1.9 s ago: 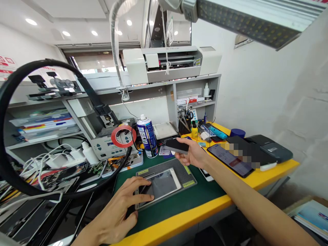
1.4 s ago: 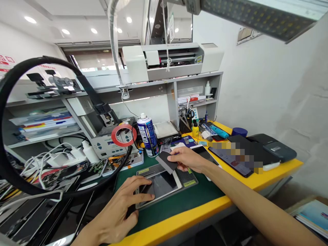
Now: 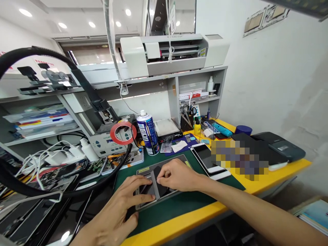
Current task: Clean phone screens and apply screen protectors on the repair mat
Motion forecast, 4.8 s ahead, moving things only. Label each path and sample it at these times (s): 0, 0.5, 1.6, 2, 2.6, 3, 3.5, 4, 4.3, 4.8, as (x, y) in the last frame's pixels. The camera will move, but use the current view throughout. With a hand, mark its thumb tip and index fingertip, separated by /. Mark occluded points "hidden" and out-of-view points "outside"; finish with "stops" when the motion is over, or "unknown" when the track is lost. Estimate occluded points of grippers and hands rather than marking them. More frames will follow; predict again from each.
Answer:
black squeegee card with grey felt edge: (160, 181) (164, 181) (180, 173) (182, 173) (182, 176) (182, 176) (180, 176) (181, 168) (162, 175) (156, 187)
left hand: (133, 215)/(156, 200) (133, 214)/(156, 200) (133, 213)/(155, 200) (134, 212)/(154, 199) (137, 214)/(156, 203) (158, 217)/(166, 191) (202, 214)/(183, 179) (205, 215)/(179, 181) (207, 216)/(179, 181) (206, 216)/(178, 184)
right hand: (161, 181)/(161, 187) (167, 179)/(168, 186) (179, 172)/(178, 175) (183, 172)/(181, 176) (181, 174)/(181, 178) (182, 175)/(182, 177) (180, 176)/(180, 179) (177, 165)/(179, 168) (162, 172)/(161, 174) (156, 186)/(156, 189)

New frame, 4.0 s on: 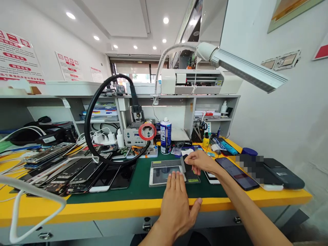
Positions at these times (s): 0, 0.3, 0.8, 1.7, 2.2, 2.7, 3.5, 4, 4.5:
black squeegee card with grey felt edge: (187, 165) (172, 165) (166, 173) (154, 174) (149, 160) (163, 171) (160, 170) (172, 162) (173, 169)
left hand: (199, 200)/(184, 174) (201, 200)/(184, 175) (200, 199)/(182, 177) (199, 198)/(185, 175) (199, 198)/(184, 175) (199, 198)/(188, 179) (199, 198)/(188, 178) (198, 197)/(184, 176) (198, 197)/(184, 176)
right hand: (184, 162)/(185, 165) (173, 162)/(172, 165) (167, 172)/(166, 174) (155, 173)/(155, 176) (149, 158)/(150, 150) (165, 174)/(162, 175) (162, 171)/(163, 175) (175, 160)/(172, 160) (180, 169)/(176, 173)

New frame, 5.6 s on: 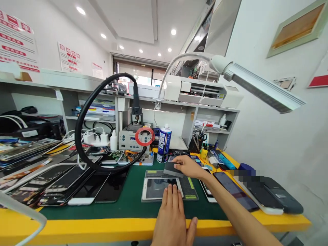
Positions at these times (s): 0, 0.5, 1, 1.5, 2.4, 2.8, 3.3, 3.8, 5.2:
black squeegee card with grey felt edge: (173, 169) (172, 176) (169, 175) (167, 175) (164, 184) (160, 186) (168, 186) (183, 186) (168, 187)
left hand: (200, 217)/(183, 192) (198, 217)/(181, 192) (197, 214)/(180, 190) (152, 190)/(160, 185) (152, 193)/(159, 189) (153, 193)/(159, 187) (152, 194)/(157, 188) stops
right hand: (174, 165)/(171, 165) (172, 176)/(170, 173) (172, 178)/(169, 172) (171, 179)/(169, 173) (163, 175)/(167, 175) (158, 180)/(164, 185) (166, 181)/(174, 184) (181, 182)/(189, 183) (167, 181)/(174, 183)

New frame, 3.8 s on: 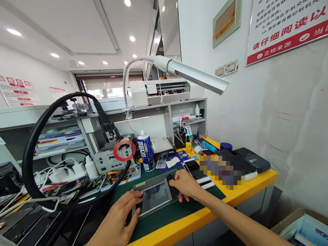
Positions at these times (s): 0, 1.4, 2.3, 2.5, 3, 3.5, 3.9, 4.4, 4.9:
black squeegee card with grey felt edge: (172, 187) (157, 194) (160, 191) (147, 197) (158, 191) (177, 182) (169, 182) (163, 187) (151, 195)
right hand: (169, 183)/(177, 182) (155, 189)/(162, 188) (157, 183)/(164, 182) (145, 190)/(151, 188) (157, 185)/(163, 183) (176, 177)/(181, 179) (167, 177)/(177, 180) (161, 186)/(169, 187) (150, 193)/(156, 195)

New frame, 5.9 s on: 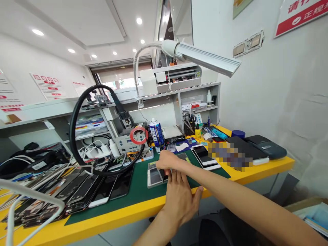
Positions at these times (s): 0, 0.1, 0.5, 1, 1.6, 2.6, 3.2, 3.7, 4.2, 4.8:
black squeegee card with grey felt edge: (162, 173) (162, 173) (159, 173) (153, 175) (145, 173) (157, 180) (150, 171) (155, 163) (160, 171) (161, 168)
left hand: (201, 187)/(185, 167) (200, 186)/(184, 167) (199, 188)/(183, 168) (199, 190)/(187, 169) (199, 190)/(188, 168) (199, 192)/(195, 175) (200, 186)/(188, 168) (199, 186)/(182, 165) (202, 188)/(186, 170) (195, 186)/(183, 172)
right hand: (160, 169)/(162, 170) (160, 169)/(162, 170) (156, 170)/(160, 172) (153, 173)/(155, 174) (145, 169)/(150, 171) (165, 182)/(160, 185) (156, 171)/(155, 173) (157, 160)/(156, 160) (165, 170)/(164, 172) (164, 167)/(164, 170)

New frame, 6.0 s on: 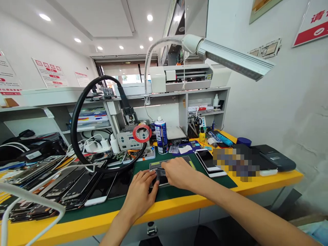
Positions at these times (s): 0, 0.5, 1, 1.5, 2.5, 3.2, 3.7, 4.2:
black squeegee card with grey felt edge: (161, 172) (168, 167) (173, 163) (179, 159) (171, 168) (181, 174) (175, 169) (164, 173)
right hand: (167, 172)/(166, 171) (158, 181)/(157, 181) unknown

